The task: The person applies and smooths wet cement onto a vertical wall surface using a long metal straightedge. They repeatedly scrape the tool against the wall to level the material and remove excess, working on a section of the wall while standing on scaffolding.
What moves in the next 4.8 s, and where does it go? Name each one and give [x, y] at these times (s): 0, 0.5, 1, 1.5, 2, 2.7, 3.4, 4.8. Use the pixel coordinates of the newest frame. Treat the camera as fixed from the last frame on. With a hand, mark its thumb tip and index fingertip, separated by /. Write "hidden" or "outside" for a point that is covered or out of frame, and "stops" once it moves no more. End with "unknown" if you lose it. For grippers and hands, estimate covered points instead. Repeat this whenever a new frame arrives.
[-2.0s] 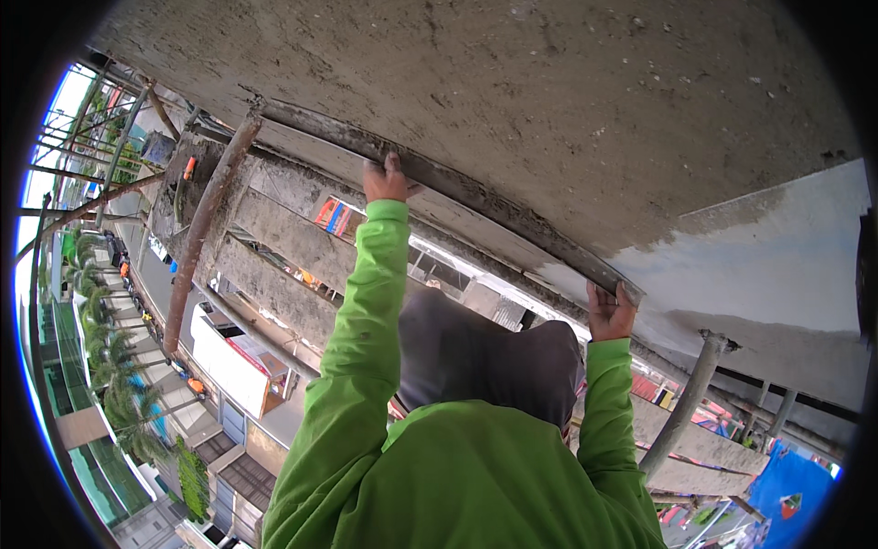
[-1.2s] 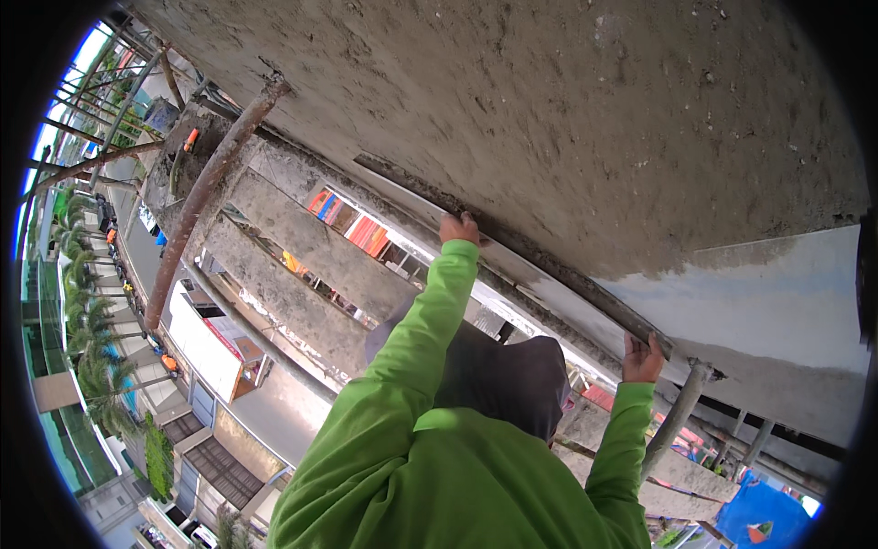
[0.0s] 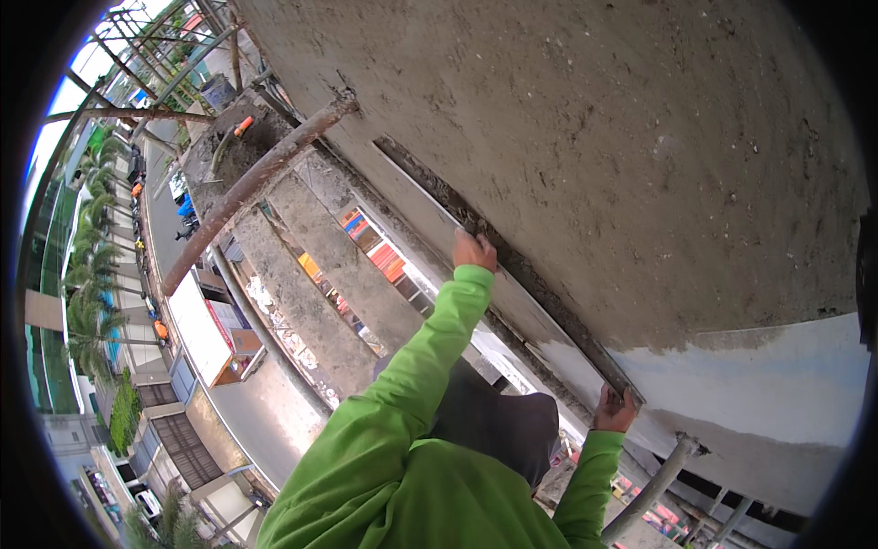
long metal straightedge: [514, 266] [479, 187] [360, 177] [310, 132] [253, 80] [200, 110] [189, 98] [273, 118]
left hand: [477, 232]/[467, 235] [425, 146]/[413, 147] [301, 165]/[309, 164] [222, 250]/[207, 226] [222, 245]/[214, 234] [217, 237]/[210, 232] stops
right hand: [632, 387]/[628, 380] [616, 350]/[609, 337] [543, 323]/[522, 304] [456, 213]/[438, 202] [317, 69]/[315, 73] [208, 105]/[206, 102] [219, 85]/[219, 80] [352, 130]/[361, 119]

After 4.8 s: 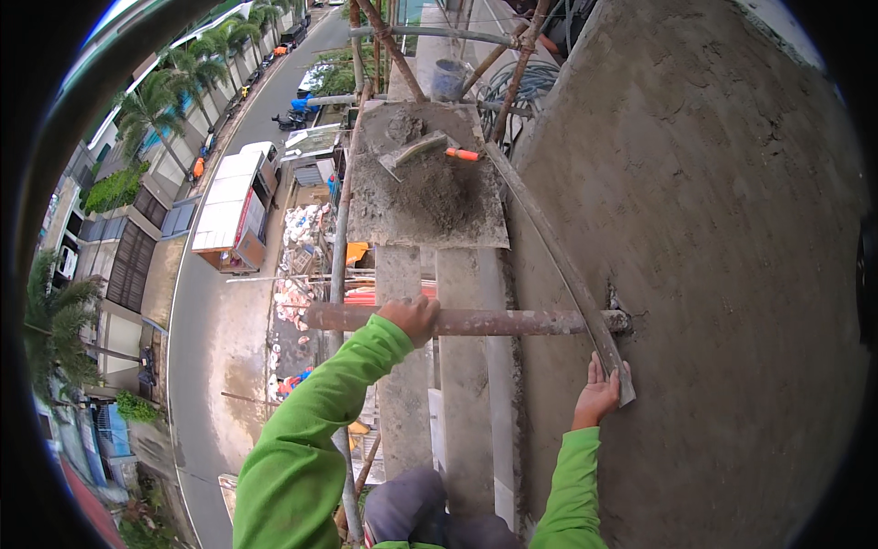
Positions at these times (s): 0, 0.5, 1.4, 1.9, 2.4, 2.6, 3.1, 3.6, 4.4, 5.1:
long metal straightedge: [558, 257] [569, 245] [541, 426] [551, 526] [590, 507] [589, 504] [577, 498] [575, 488] [592, 499] [630, 492]
left hand: [429, 323]/[430, 307] [433, 322]/[430, 306] [408, 309]/[415, 276] [529, 456]/[525, 449] [588, 457]/[579, 443] [589, 459]/[580, 445] [582, 462]/[572, 447] [572, 455]/[568, 445] [600, 469]/[591, 451] [644, 428]/[637, 417]
right hand: [619, 371]/[625, 360] [611, 372]/[606, 358] [589, 532]/[590, 521] outside outside outside outside outside outside outside/[621, 547]

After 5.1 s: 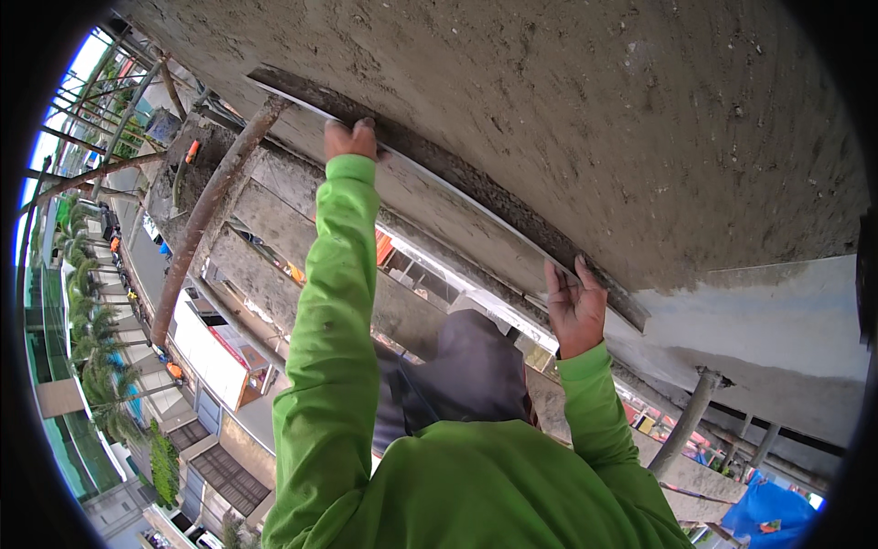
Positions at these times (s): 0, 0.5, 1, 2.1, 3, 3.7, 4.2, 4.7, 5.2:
long metal straightedge: [460, 178] [506, 243] [447, 154] [441, 146] [502, 218] [482, 106] [528, 274] [498, 239] [469, 215]
left hand: [369, 117]/[356, 119] [476, 222]/[450, 221] [369, 109]/[348, 112] [365, 106]/[335, 110] [456, 186]/[421, 181] [307, 20]/[311, 33] [482, 250]/[470, 239] [427, 200]/[420, 192] [405, 181]/[402, 172]
right hand: [584, 258]/[581, 249] [613, 320]/[608, 313] [597, 263]/[586, 250] [603, 263]/[595, 250] [619, 311]/[623, 300] [635, 229]/[607, 217] [616, 329]/[610, 325] [596, 297]/[590, 294] [572, 286]/[563, 278]

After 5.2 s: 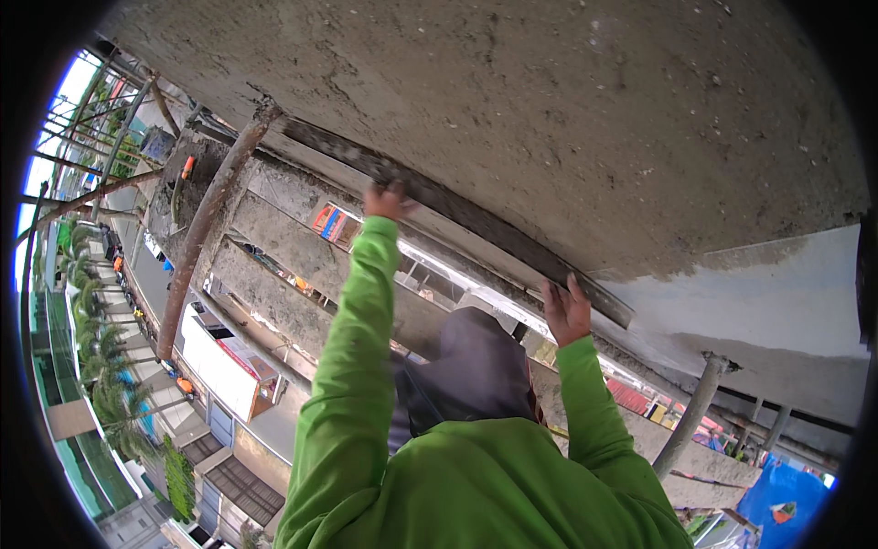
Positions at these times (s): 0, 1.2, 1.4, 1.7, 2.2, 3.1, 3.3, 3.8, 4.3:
long metal straightedge: [464, 214] [402, 146] [368, 106] [357, 205] [246, 158] [148, 162] [131, 161] [122, 162] [141, 180]
left hand: [398, 184]/[395, 175] [320, 105]/[307, 107] [272, 64]/[273, 70] [290, 180]/[295, 177] [201, 236]/[177, 234] [214, 247]/[205, 243] stops
right hand: [571, 279]/[562, 272] [537, 232]/[526, 225] [522, 198]/[500, 192] [535, 266]/[497, 263] [334, 172]/[327, 160] [148, 154]/[144, 153] [130, 156]/[127, 156] [123, 154]/[121, 155] [180, 131]/[184, 121]

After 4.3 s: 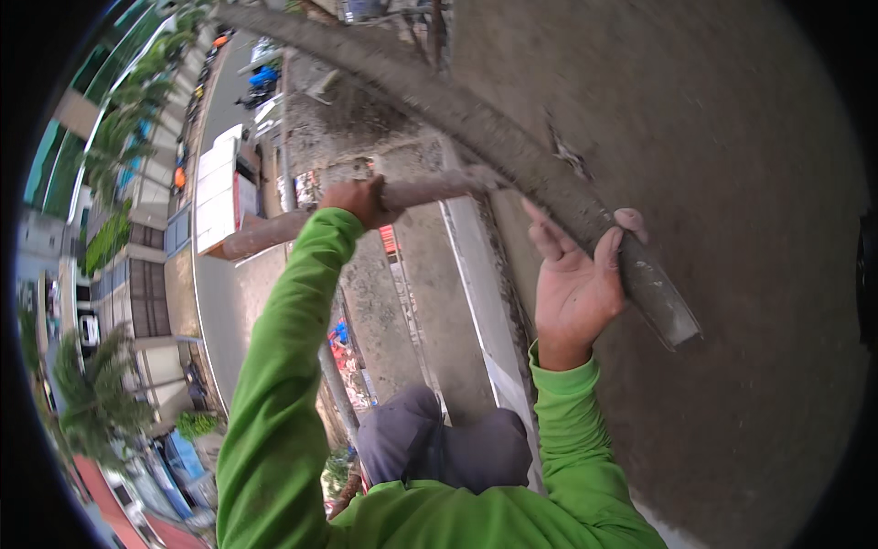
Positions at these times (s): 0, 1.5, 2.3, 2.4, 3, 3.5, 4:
long metal straightedge: [473, 130] [561, 417] [563, 419] [564, 415] [565, 407] [566, 429] [566, 407]
left hand: [397, 209]/[376, 185] [556, 384]/[548, 373] [561, 403]/[551, 395] [563, 400]/[553, 391] [565, 382]/[552, 372] [568, 413]/[559, 407] [563, 376]/[551, 368]
right hand: [628, 232]/[624, 208] [580, 475]/[578, 471] [575, 483]/[585, 483] [576, 480]/[586, 481] [585, 471]/[584, 466] [581, 491]/[591, 491] [575, 467]/[587, 470]

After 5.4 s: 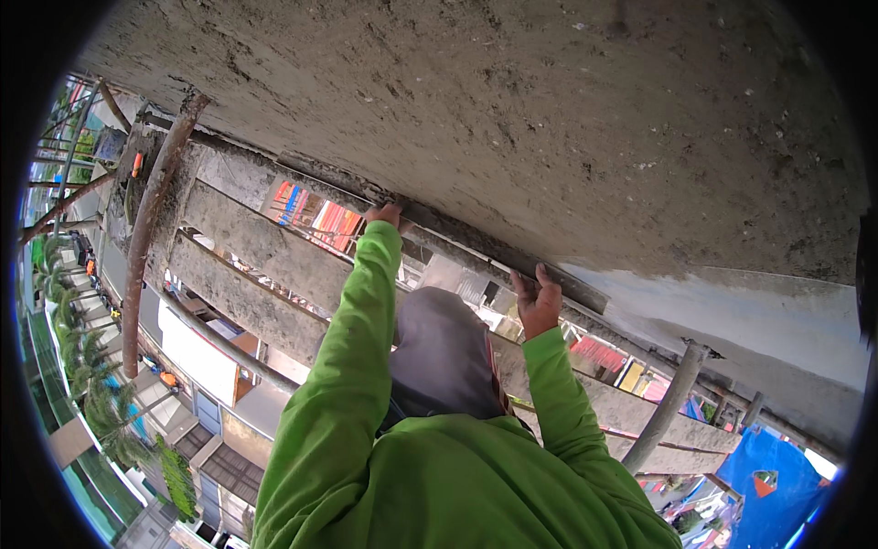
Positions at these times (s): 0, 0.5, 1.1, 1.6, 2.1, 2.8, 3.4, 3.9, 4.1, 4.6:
long metal straightedge: [446, 228] [466, 236] [430, 221] [377, 191] [404, 193] [475, 234] [460, 213] [453, 211] [477, 233] [414, 185]
left hand: [400, 206]/[398, 207] [445, 228]/[432, 223] [396, 208]/[384, 202] [343, 179]/[334, 175] [383, 183]/[369, 176] [450, 225]/[441, 218] [431, 202]/[423, 196] [446, 212]/[436, 203] [450, 226]/[439, 224] [395, 182]/[374, 178]
right hand: [533, 279]/[544, 272] [561, 299]/[577, 291] [537, 271]/[533, 265] [485, 241]/[483, 233] [526, 270]/[533, 263] [585, 304]/[591, 296] [599, 287]/[593, 282] [586, 291]/[583, 284] [570, 295]/[579, 286] [538, 269]/[545, 262]

